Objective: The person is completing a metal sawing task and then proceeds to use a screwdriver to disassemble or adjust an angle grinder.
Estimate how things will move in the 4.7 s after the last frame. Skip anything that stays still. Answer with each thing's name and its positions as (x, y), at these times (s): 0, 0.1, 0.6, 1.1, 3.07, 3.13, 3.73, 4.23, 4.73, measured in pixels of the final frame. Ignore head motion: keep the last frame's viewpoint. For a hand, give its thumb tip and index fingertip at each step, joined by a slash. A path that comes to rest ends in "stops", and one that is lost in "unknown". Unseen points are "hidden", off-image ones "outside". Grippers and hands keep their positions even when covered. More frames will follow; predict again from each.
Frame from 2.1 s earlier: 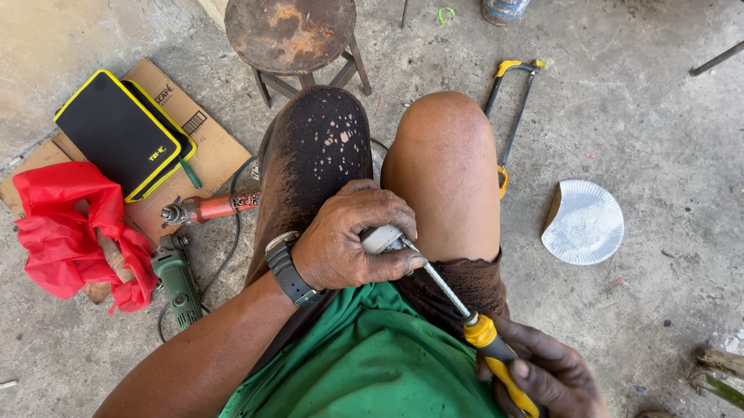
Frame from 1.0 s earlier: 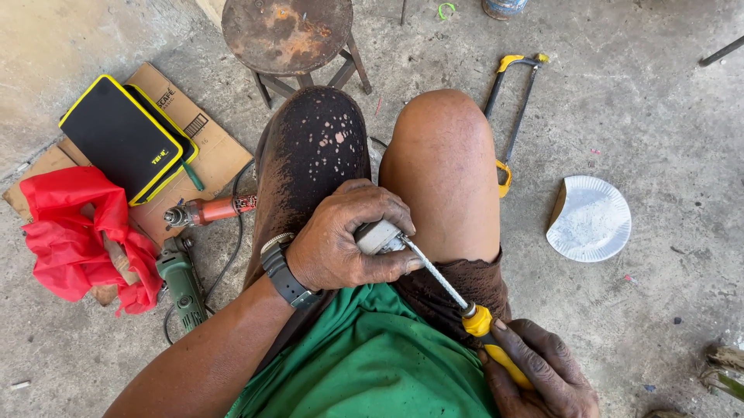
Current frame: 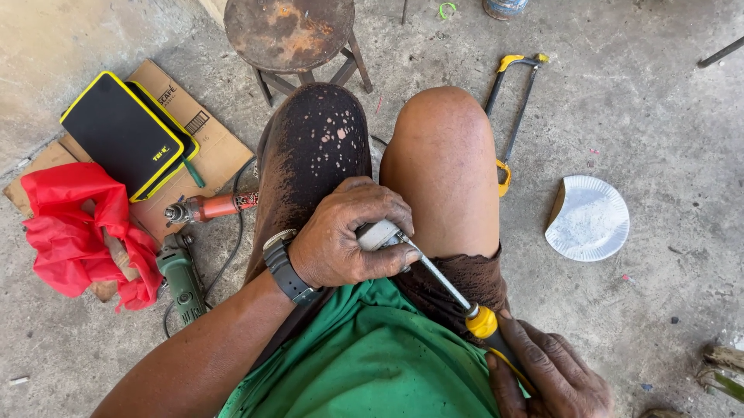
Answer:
yellow and black screwdriver: (479, 319) (472, 326) (466, 326) (482, 315) hidden hidden hidden (485, 282) (456, 319)
orange and black angle grinder: (378, 237) (376, 239) (375, 236) (375, 237) (328, 192) (330, 193) (333, 199) (400, 232) (394, 216)
left hand: (418, 257)/(408, 235) (417, 257)/(407, 235) (415, 257)/(407, 231) (416, 260)/(405, 237) (212, 96)/(291, 135) (214, 97)/(293, 135) (259, 118)/(327, 160) (408, 185)/(420, 210) (458, 296)/(462, 280)
right hand: (495, 352)/(502, 318) (486, 363)/(497, 321) (477, 370)/(486, 327) (495, 353)/(501, 315) unknown

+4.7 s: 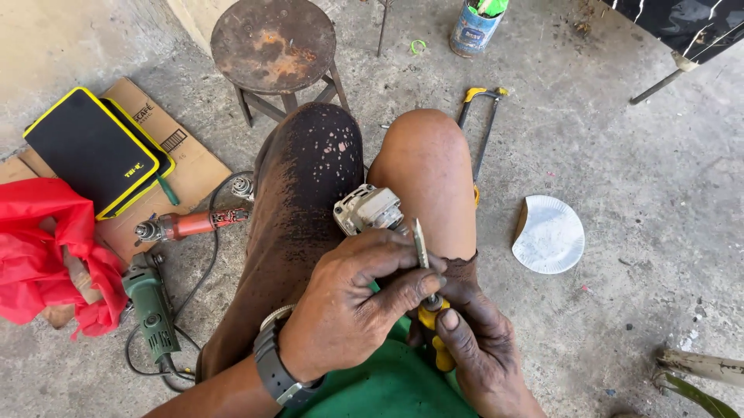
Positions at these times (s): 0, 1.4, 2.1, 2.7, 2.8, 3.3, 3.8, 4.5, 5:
yellow and black screwdriver: (431, 304) (425, 316) (416, 309) (445, 306) (456, 300) (457, 306) (459, 310) (461, 310) (487, 293)
orange and black angle grinder: (370, 217) (370, 217) (370, 217) (370, 217) (370, 217) (378, 226) (378, 225) (379, 226) (386, 229)
left hand: (432, 279)/(435, 266) (376, 319)/(374, 311) (375, 292)/(365, 296) (392, 223)/(406, 179) (381, 180)/(400, 157) (386, 177)/(407, 203) (383, 169)/(406, 208) (387, 173)/(402, 210) (393, 175)/(402, 216)
right hand: (445, 321)/(425, 287) (419, 324)/(413, 299) (410, 311)/(404, 305) (467, 340)/(457, 302) (473, 340)/(470, 301) (474, 347)/(470, 308) (481, 351)/(475, 311) (484, 353)/(479, 311) (528, 320)/(500, 298)

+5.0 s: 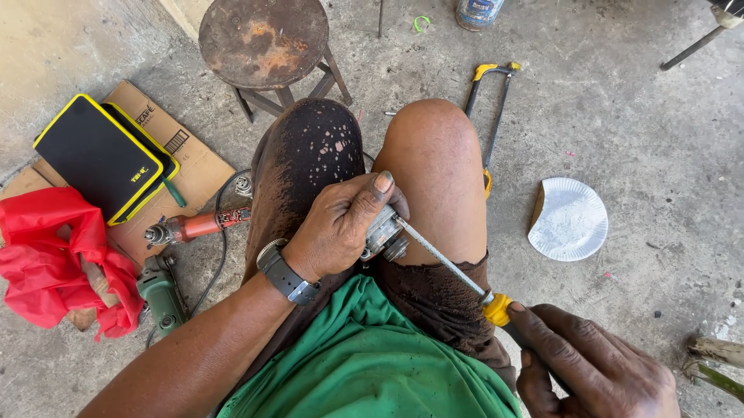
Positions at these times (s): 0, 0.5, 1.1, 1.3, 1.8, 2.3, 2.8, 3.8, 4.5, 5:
yellow and black screwdriver: (493, 304) (488, 313) (495, 317) (493, 312) (499, 301) (506, 294) (496, 312) (362, 203) stops
orange and black angle grinder: (381, 237) (385, 239) (386, 238) (381, 239) (379, 236) (385, 237) (391, 238) (320, 207) (319, 203) (314, 199)
left hand: (384, 180)/(399, 221) (384, 184)/(402, 222) (377, 187)/(401, 222) (374, 189)/(398, 220) (368, 187)/(392, 217) (375, 187)/(398, 220) (381, 186)/(406, 222) (269, 55)/(315, 106) (266, 71)/(309, 111) (257, 59)/(300, 105)
right hand: (538, 334)/(507, 310) (516, 343)/(505, 317) (545, 356)/(513, 312) (528, 345)/(512, 306) (533, 337)/(520, 294) (544, 327)/(527, 297) (527, 345)/(509, 313) (366, 233)/(363, 203) (360, 224)/(351, 204) (363, 229)/(357, 209)

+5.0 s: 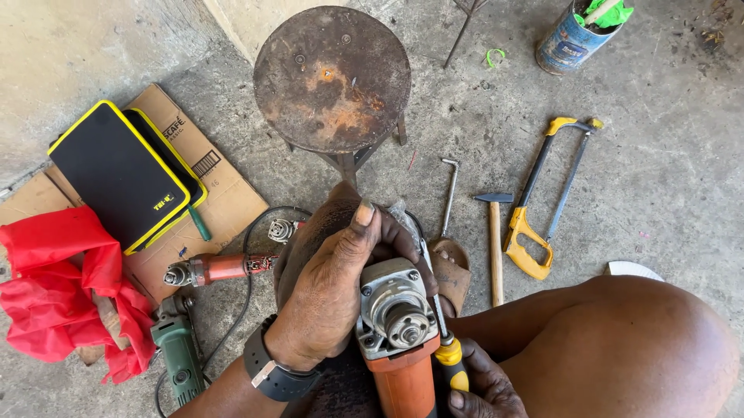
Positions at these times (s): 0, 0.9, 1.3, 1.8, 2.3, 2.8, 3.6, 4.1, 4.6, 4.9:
yellow and black screwdriver: (448, 346) (448, 350) (475, 356) outside outside outside outside outside outside outside
orange and black angle grinder: (402, 366) (400, 361) (403, 368) (456, 357) (453, 315) stops
left hand: (368, 208)/(411, 264) (376, 229)/(424, 270) (415, 260)/(430, 264) (549, 278)/(518, 295) outside outside outside outside outside outside/(526, 368)
right hand: (453, 396)/(438, 347) (453, 399)/(440, 347) (473, 411)/(468, 360) outside/(615, 408) outside outside outside outside outside outside

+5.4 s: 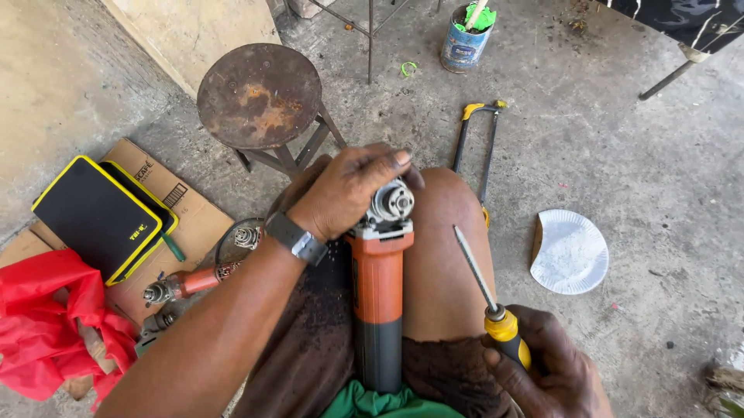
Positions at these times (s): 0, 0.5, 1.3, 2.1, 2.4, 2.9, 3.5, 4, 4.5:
yellow and black screwdriver: (499, 318) (475, 313) (482, 403) (471, 401) (470, 401) (491, 399) (486, 401) (482, 400) (488, 403)
orange and black angle grinder: (379, 282) (360, 265) (379, 323) (374, 326) (374, 326) (382, 323) (375, 322) (373, 312) (374, 315)
left hand: (405, 153)/(418, 187) (340, 171)/(373, 159) (364, 371)/(375, 275) (366, 375)/(377, 280) (370, 376)/(382, 283) (385, 375)/(395, 294) (413, 342)/(396, 303) (421, 352)/(424, 303) (426, 355)/(424, 323)
right hand: (491, 356)/(499, 319) (485, 337)/(489, 304) outside/(506, 395) outside/(492, 390) outside/(490, 390) outside/(513, 384) outside/(509, 389) outside/(505, 390) outside/(509, 393)

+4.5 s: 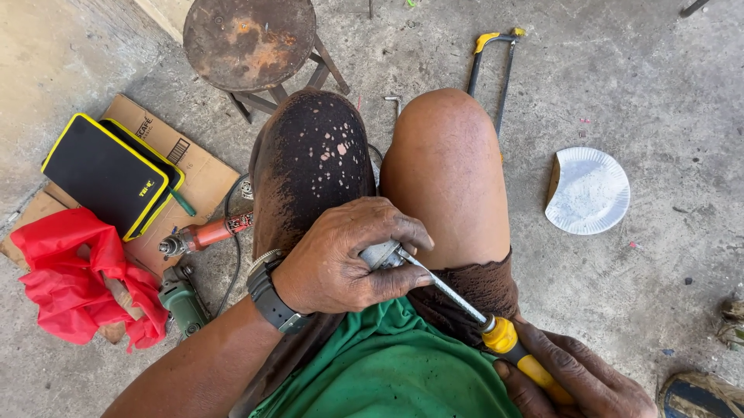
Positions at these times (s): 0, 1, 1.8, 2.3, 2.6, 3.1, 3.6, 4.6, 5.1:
yellow and black screwdriver: (495, 330) (496, 331) (493, 329) (494, 319) (497, 313) (536, 278) (439, 124) (389, 153) (396, 161)
orange and black angle grinder: (381, 255) (379, 254) (376, 253) (372, 248) (378, 243) (380, 203) (193, 72) (220, 72) (221, 84)
left hand: (430, 279)/(428, 247) (424, 286)/(417, 232) (425, 286)/(411, 223) (427, 285)/(405, 226) (419, 297)/(397, 195) (395, 230)/(376, 154) (172, 7)/outside (233, 21)/outside (265, 44)/outside
right hand: (502, 366)/(517, 319) (525, 390)/(514, 333) (520, 385)/(517, 329) (521, 366)/(520, 314) (518, 358)/(522, 311) (556, 323)/(559, 279) (438, 153)/(446, 133) (386, 161)/(397, 158) (399, 161)/(415, 159)

